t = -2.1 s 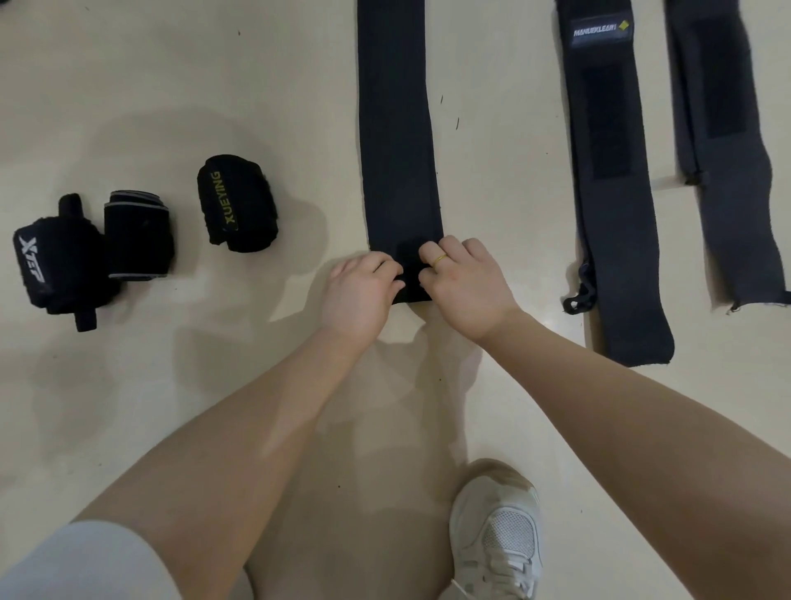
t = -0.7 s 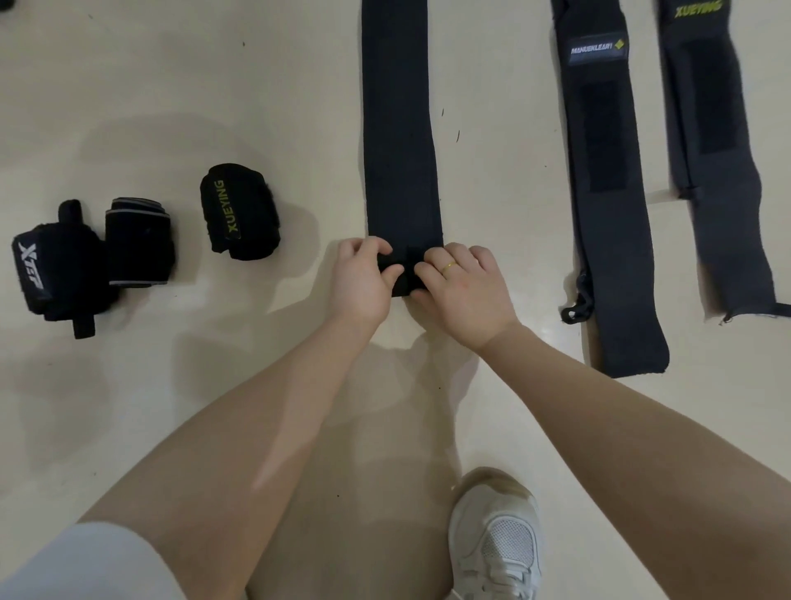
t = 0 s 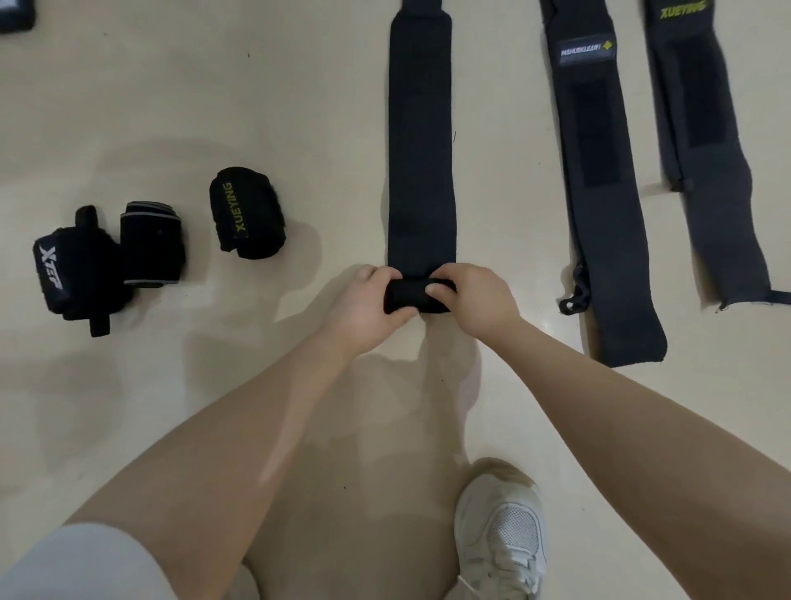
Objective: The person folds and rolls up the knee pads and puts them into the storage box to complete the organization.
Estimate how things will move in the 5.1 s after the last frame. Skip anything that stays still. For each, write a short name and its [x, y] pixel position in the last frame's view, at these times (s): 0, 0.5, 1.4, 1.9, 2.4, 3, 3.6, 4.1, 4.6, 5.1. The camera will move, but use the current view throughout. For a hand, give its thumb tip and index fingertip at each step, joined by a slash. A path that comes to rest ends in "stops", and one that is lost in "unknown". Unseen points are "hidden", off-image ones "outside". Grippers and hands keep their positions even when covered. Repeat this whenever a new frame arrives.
black wrap with white lettering: [420, 186] [420, 174] [459, 179] [408, 283] [381, 299] [364, 305] [354, 309] [365, 303] [379, 307] [369, 341]
left hand: [408, 297]/[398, 273] [401, 255]/[383, 251] [404, 243]/[376, 227] [339, 288]/[337, 275] [299, 308]/[285, 303] [302, 307]/[273, 301] stops
right hand: [430, 278]/[430, 277] [445, 299]/[444, 267] [421, 247]/[425, 254] [361, 321]/[353, 329] [446, 289]/[448, 245] [409, 325]/[403, 298] [375, 308]/[358, 280] [318, 289]/[314, 265] [338, 317]/[337, 319] [329, 359]/[340, 342]

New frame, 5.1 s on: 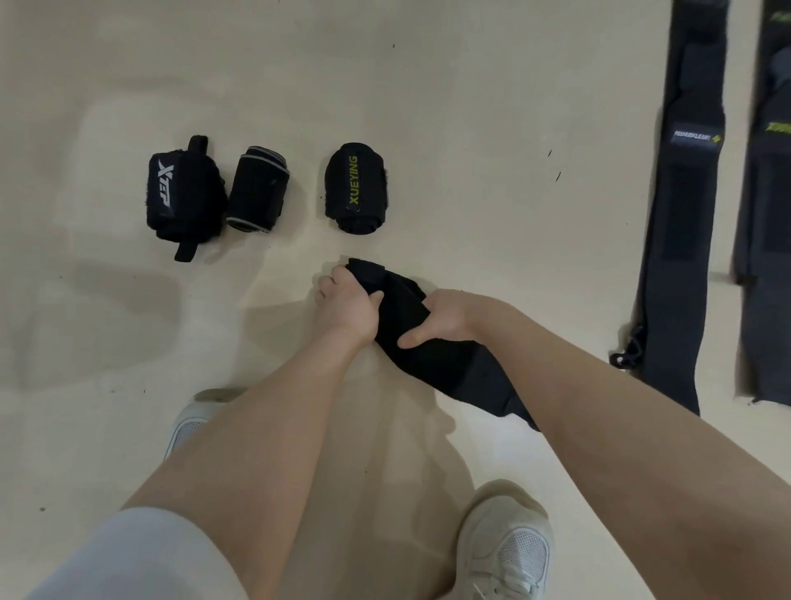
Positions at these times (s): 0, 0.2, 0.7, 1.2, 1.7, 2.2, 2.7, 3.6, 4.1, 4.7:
black wrap with white lettering: [433, 340] [435, 327] [433, 303] [451, 305] [452, 314] [458, 318] [480, 301] [428, 222] [367, 209] [354, 209]
left hand: [373, 287]/[343, 273] [376, 287]/[342, 272] [376, 288]/[343, 274] [380, 289]/[343, 268] [368, 285]/[351, 277] [422, 292]/[426, 279] [492, 291]/[480, 278] [392, 192]/[409, 199] [376, 198]/[387, 180] [360, 181]/[378, 200]
right hand: [397, 346]/[404, 333] [443, 350]/[439, 334] [453, 301]/[478, 293] [427, 303]/[406, 275] [381, 294]/[387, 278] [441, 289]/[434, 298] [495, 278]/[503, 286] [441, 210]/[438, 214] [398, 205]/[369, 194] [330, 227]/[365, 201]

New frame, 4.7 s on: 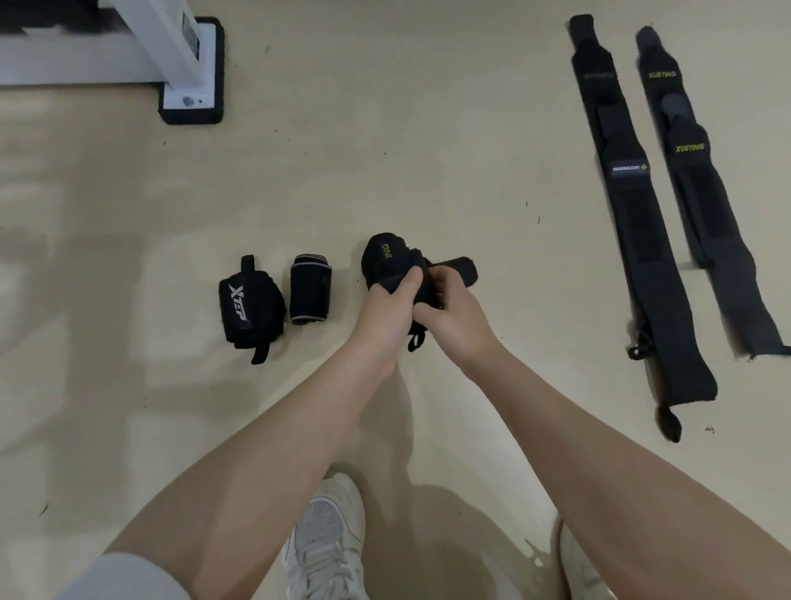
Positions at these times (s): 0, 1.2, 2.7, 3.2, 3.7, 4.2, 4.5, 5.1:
black wrap with white lettering: [414, 287] [425, 303] [438, 282] [430, 306] [429, 308] [431, 293] [463, 300] [449, 275]
rolled black wrap with yellow XUEYING logo: [382, 254] [382, 254] [382, 254] [382, 254] [382, 254] [382, 254] [382, 254] [394, 271]
left hand: [416, 265]/[429, 276] [444, 294]/[446, 270] [434, 277]/[438, 258] [469, 299]/[454, 280] [456, 300]/[442, 271] [411, 257]/[441, 275] [424, 265]/[429, 273] [408, 298]/[390, 222]
right hand: [405, 305]/[418, 278] [443, 294]/[443, 281] [435, 288]/[464, 291] [450, 317]/[442, 310] [471, 313]/[489, 301] [410, 312]/[434, 291] [458, 310]/[464, 297] [448, 283]/[486, 258]

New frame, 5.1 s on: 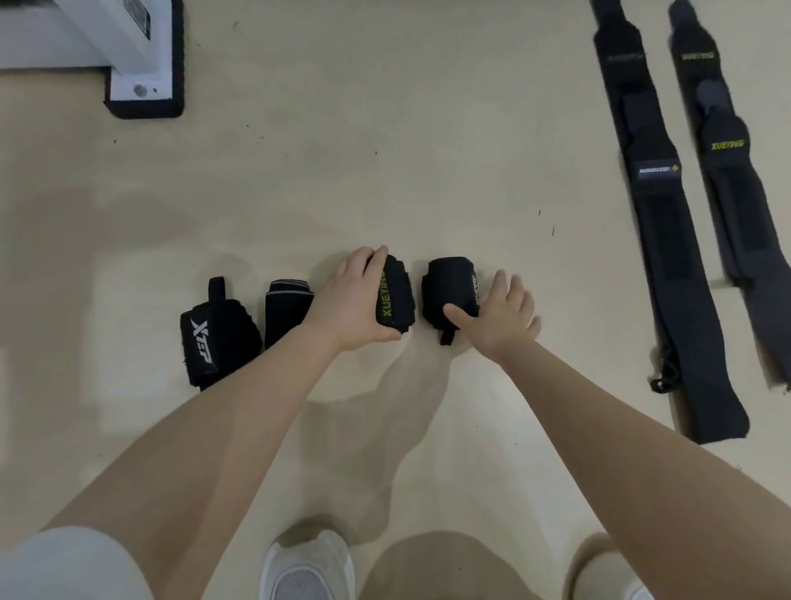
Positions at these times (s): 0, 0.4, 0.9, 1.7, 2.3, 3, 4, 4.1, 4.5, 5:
rolled black wrap with yellow XUEYING logo: [387, 294] [373, 314] stops
black wrap with white-and-yellow label: [669, 229] [669, 229] [669, 229] [660, 243] [628, 260] [565, 249] [557, 241] [559, 237] stops
left hand: [404, 330]/[382, 240] [393, 351]/[362, 259] [476, 300]/[478, 249] [663, 358]/[675, 327] [640, 354]/[642, 322] [592, 270]/[575, 239] [567, 262]/[540, 173] [568, 263]/[540, 175] [566, 262]/[541, 176] [570, 253]/[565, 169]
right hand: [449, 309]/[493, 277] [430, 325]/[428, 262] [581, 335]/[582, 304] [738, 356]/[721, 328] [687, 329]/[681, 272] [618, 304]/[597, 293] [586, 85]/[591, 110] [606, 41]/[595, 64] [592, 122]/[572, 129] [646, 342]/[642, 331]

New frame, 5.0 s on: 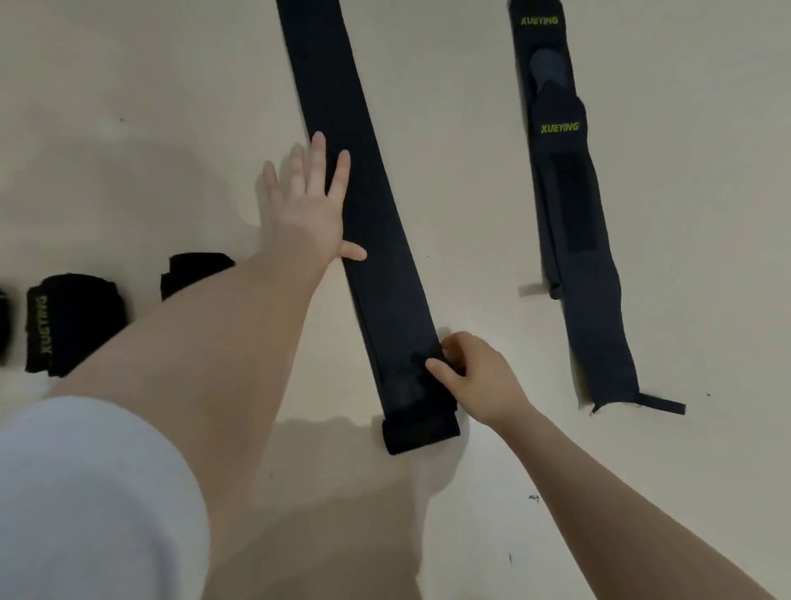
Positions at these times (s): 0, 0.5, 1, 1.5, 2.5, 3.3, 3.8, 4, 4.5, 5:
black wrap with white-and-yellow label: [371, 223] [375, 250] [384, 276] [387, 282] [386, 286] [381, 276] [386, 276] [380, 275] [381, 275] [374, 263]
left hand: [365, 250]/[342, 148] [382, 399]/[401, 355] [439, 463]/[403, 367] [408, 457]/[404, 365] [401, 444]/[402, 424] [393, 419]/[388, 407] [395, 373]/[405, 355] [368, 419]/[385, 398] [406, 404]/[393, 373] [394, 380]/[385, 360]
right hand: [427, 357]/[440, 342] [462, 419]/[459, 419] [489, 474]/[476, 446] [446, 459]/[440, 452] [454, 460]/[450, 462] [443, 415]/[429, 406] [446, 417]/[439, 414] [444, 407]/[442, 407] [425, 380]/[428, 371] [426, 383]/[412, 357]

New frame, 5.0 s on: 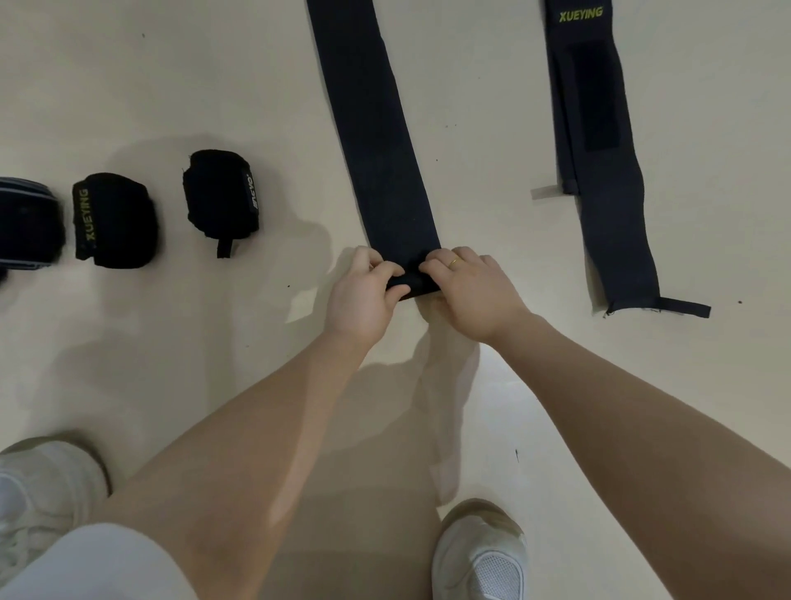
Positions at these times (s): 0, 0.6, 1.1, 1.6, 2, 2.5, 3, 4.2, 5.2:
black wrap with white-and-yellow label: [381, 161] [369, 129] [371, 127] [377, 154] [375, 147] [375, 133] [440, 234] [369, 306] [373, 338]
left hand: [402, 280]/[395, 264] [408, 264]/[400, 228] [384, 243]/[381, 232] [391, 305]/[384, 255] [383, 275]/[374, 246] [380, 206]/[365, 197] [317, 262]/[319, 250] [260, 337]/[265, 276] [260, 331]/[266, 277]
right hand: [434, 282]/[421, 261] [425, 233]/[432, 215] [414, 258]/[408, 233] [404, 268]/[417, 253] [385, 284]/[398, 258] [393, 228]/[409, 214] [333, 309]/[329, 311] [375, 326]/[365, 315] [401, 347]/[402, 335]

